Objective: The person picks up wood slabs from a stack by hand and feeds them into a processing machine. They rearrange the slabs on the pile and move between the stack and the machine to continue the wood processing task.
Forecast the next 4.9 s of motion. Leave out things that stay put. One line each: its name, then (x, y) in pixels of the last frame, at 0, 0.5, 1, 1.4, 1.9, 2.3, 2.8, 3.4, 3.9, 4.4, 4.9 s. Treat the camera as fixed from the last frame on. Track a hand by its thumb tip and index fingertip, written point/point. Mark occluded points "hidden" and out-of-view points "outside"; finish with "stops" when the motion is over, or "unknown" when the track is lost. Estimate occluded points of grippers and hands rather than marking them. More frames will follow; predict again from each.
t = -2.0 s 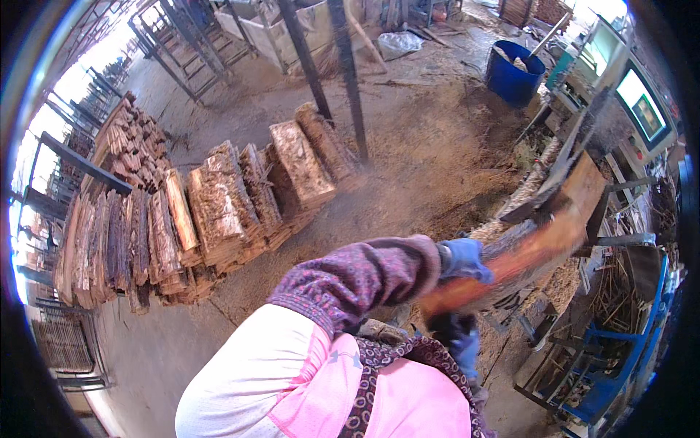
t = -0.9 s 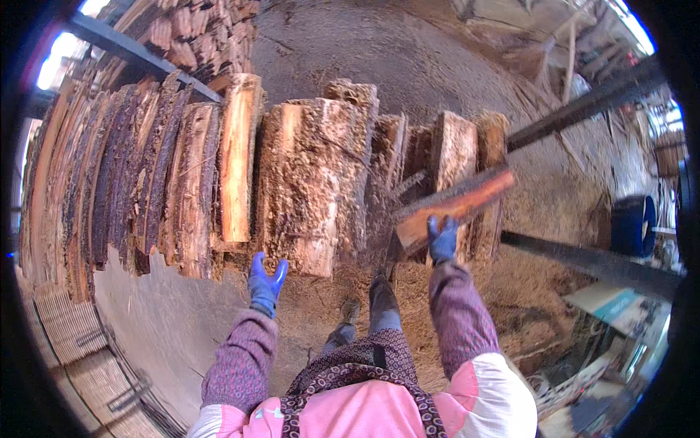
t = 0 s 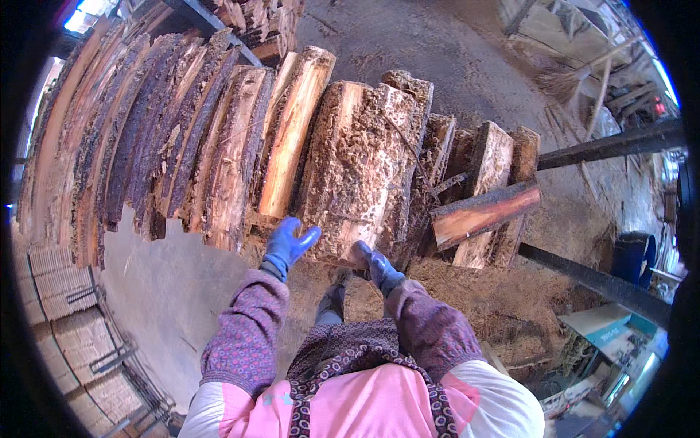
wide sawdust-covered slab: (352, 173) (404, 259) outside outside hidden hidden hidden hidden hidden hidden hidden
wide pale slab bundle: hidden (340, 171) (340, 171) (340, 171) (340, 171) (357, 166) (366, 207) (466, 301) outside outside outside
left hand: (305, 217)/(300, 213) (370, 251)/(393, 260) outside outside (294, 221)/(300, 228) (297, 216)/(320, 218) (335, 216)/(361, 222) (439, 260)/(452, 252) outside outside outside
right hand: (362, 243)/(353, 245) (389, 346)/(420, 318) outside outside (419, 324)/(421, 311) (360, 242)/(351, 237) (393, 289)/(385, 276) (467, 359)/(470, 330) outside outside outside

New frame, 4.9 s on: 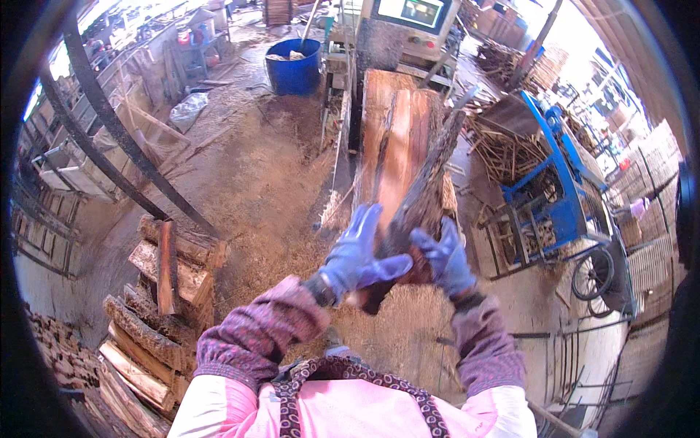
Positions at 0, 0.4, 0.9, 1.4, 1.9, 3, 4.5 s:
short orange-faced slab with bark edges: (421, 197) (349, 258) (271, 299) (171, 283) (159, 272) stops
thin dark bark strip: hidden (300, 256) (223, 416) outside (255, 435) outside hidden
left hand: (403, 259)/(379, 207) (286, 305)/(273, 262) outside/(231, 432) outside outside outside (149, 402)/(159, 416)
right hand: (421, 232)/(419, 223) (347, 308)/(343, 297) (280, 344)/(280, 335) (175, 300)/(178, 302) (155, 323)/(160, 317) outside (144, 381)/(152, 388)

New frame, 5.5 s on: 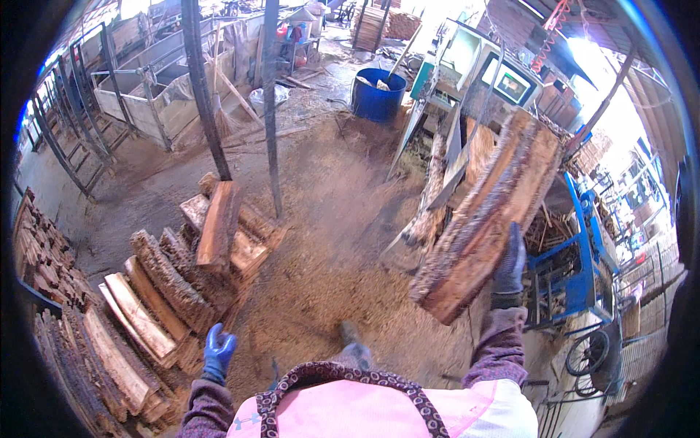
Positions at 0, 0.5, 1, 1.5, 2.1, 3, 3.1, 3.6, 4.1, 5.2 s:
long bark-edged slab bundle: (487, 217) (466, 145) hidden hidden hidden hidden hidden hidden hidden hidden
narrow sawdust-covered slab: (172, 279) (172, 279) (172, 279) (170, 276) (167, 248) (208, 217) stops
thick brown slab with dark bark edge: hidden hidden hidden hidden (126, 246) (126, 246) (128, 246) (119, 213) (132, 201) (494, 166)
left hand: (233, 338)/(220, 324) (252, 356)/(242, 352) (205, 369)/(204, 369) (222, 361)/(220, 361) (171, 284)/(174, 287) (178, 309)/(176, 313) (174, 306)/(174, 312) (154, 282)/(166, 280) (172, 259)/(184, 255) (399, 217)/(402, 189)
right hand: (506, 233)/(502, 219) (479, 155)/(487, 151) (298, 281)/(302, 273) (200, 313)/(208, 288) (182, 276)/(185, 274) (203, 311)/(211, 310) (200, 313)/(205, 313) (185, 286)/(198, 278) (208, 271)/(208, 274) (515, 184)/(503, 182)

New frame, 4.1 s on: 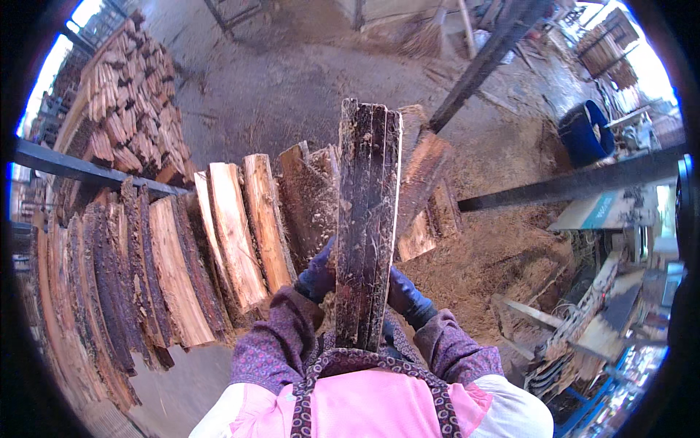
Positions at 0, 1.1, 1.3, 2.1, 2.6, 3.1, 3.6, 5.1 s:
thick brown slab with dark bark edge: (365, 224) (612, 390) (621, 344) hidden hidden hidden hidden hidden
pale cream slab bundle: (233, 235) (233, 235) (233, 235) (233, 235) (238, 220) (237, 225) (255, 291) (615, 359)
tan-orange slab: (269, 221) (269, 221) (269, 221) (269, 221) (276, 219) (266, 216) (257, 285) (618, 363)
left hand: (341, 240)/(361, 242) (563, 393)/(582, 364) (500, 330)/(504, 307) (247, 290)/(232, 281) (247, 244)/(219, 244) (245, 245)/(222, 242) (255, 320)/(257, 305) (538, 379)/(536, 367)
right hand: (380, 277)/(373, 269) (605, 395)/(605, 380) (620, 351)/(615, 347) (352, 311)/(354, 294) (275, 219)/(288, 214) (271, 223)/(276, 222) (286, 274)/(272, 273) (629, 377)/(634, 361)

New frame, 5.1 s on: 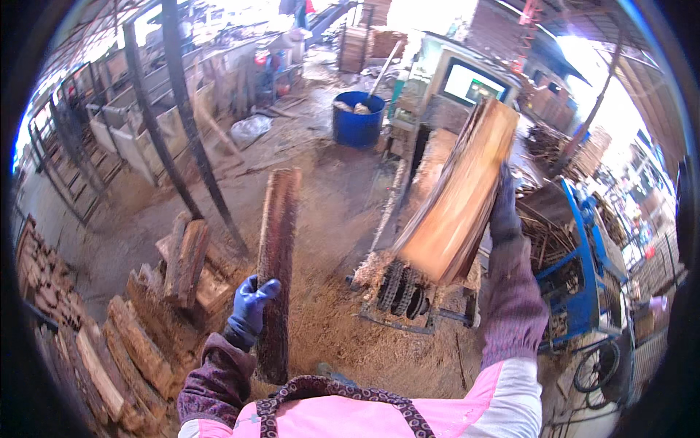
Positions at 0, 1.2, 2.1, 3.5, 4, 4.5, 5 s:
short narrow bark slab: (277, 274) (175, 287) (150, 279) hidden (94, 340) stops
short pale flat board: hidden hidden hidden hidden (57, 354) (98, 330) (137, 333)
long light tan slab: hidden hidden hidden hidden hidden (80, 298) (137, 311)
long brown slab with dark edge: hidden hidden hidden hidden hidden (117, 349) (155, 348)
left hand: (279, 283)/(278, 278) (173, 384)/(182, 382) (130, 324)/(128, 315) unknown
right hand: (508, 174)/(497, 166) (174, 307)/(175, 310) (152, 297)/(153, 299) unknown

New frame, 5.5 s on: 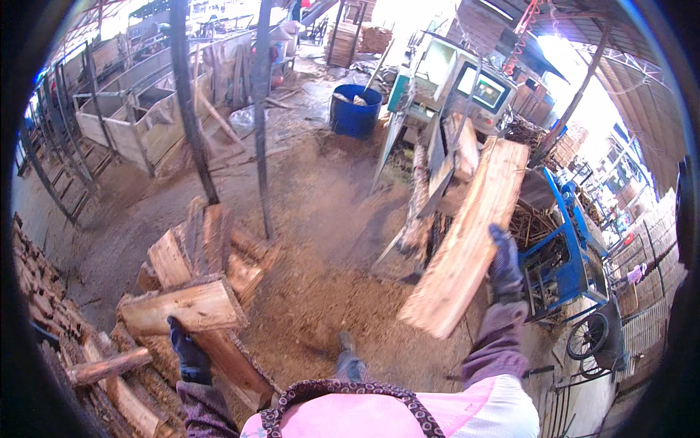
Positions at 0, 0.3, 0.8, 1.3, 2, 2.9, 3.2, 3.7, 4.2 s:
short narrow bark slab: (109, 367) (109, 367) (109, 367) (109, 367) (109, 367) (101, 361) (115, 346) (138, 305) hidden
short pale flat board: (183, 308) (220, 275) (290, 205) (402, 239) hidden hidden hidden hidden hidden
long light tan slab: (468, 235) (477, 138) (475, 143) (475, 143) hidden hidden hidden hidden hidden
long brown slab with dark edge: (208, 328) (249, 292) (323, 242) (388, 222) hidden hidden hidden hidden hidden
left hand: (166, 324)/(181, 311) (209, 285)/(222, 274) (291, 233)/(287, 217) (383, 238)/(382, 205) (238, 323)/(237, 324) unknown
right hand: (488, 225)/(482, 221) (484, 132)/(480, 125) (400, 200)/(388, 183) (400, 272)/(392, 264) (479, 152)/(479, 149) (119, 358)/(114, 344) (131, 351)/(139, 354) (146, 289)/(150, 286) unknown

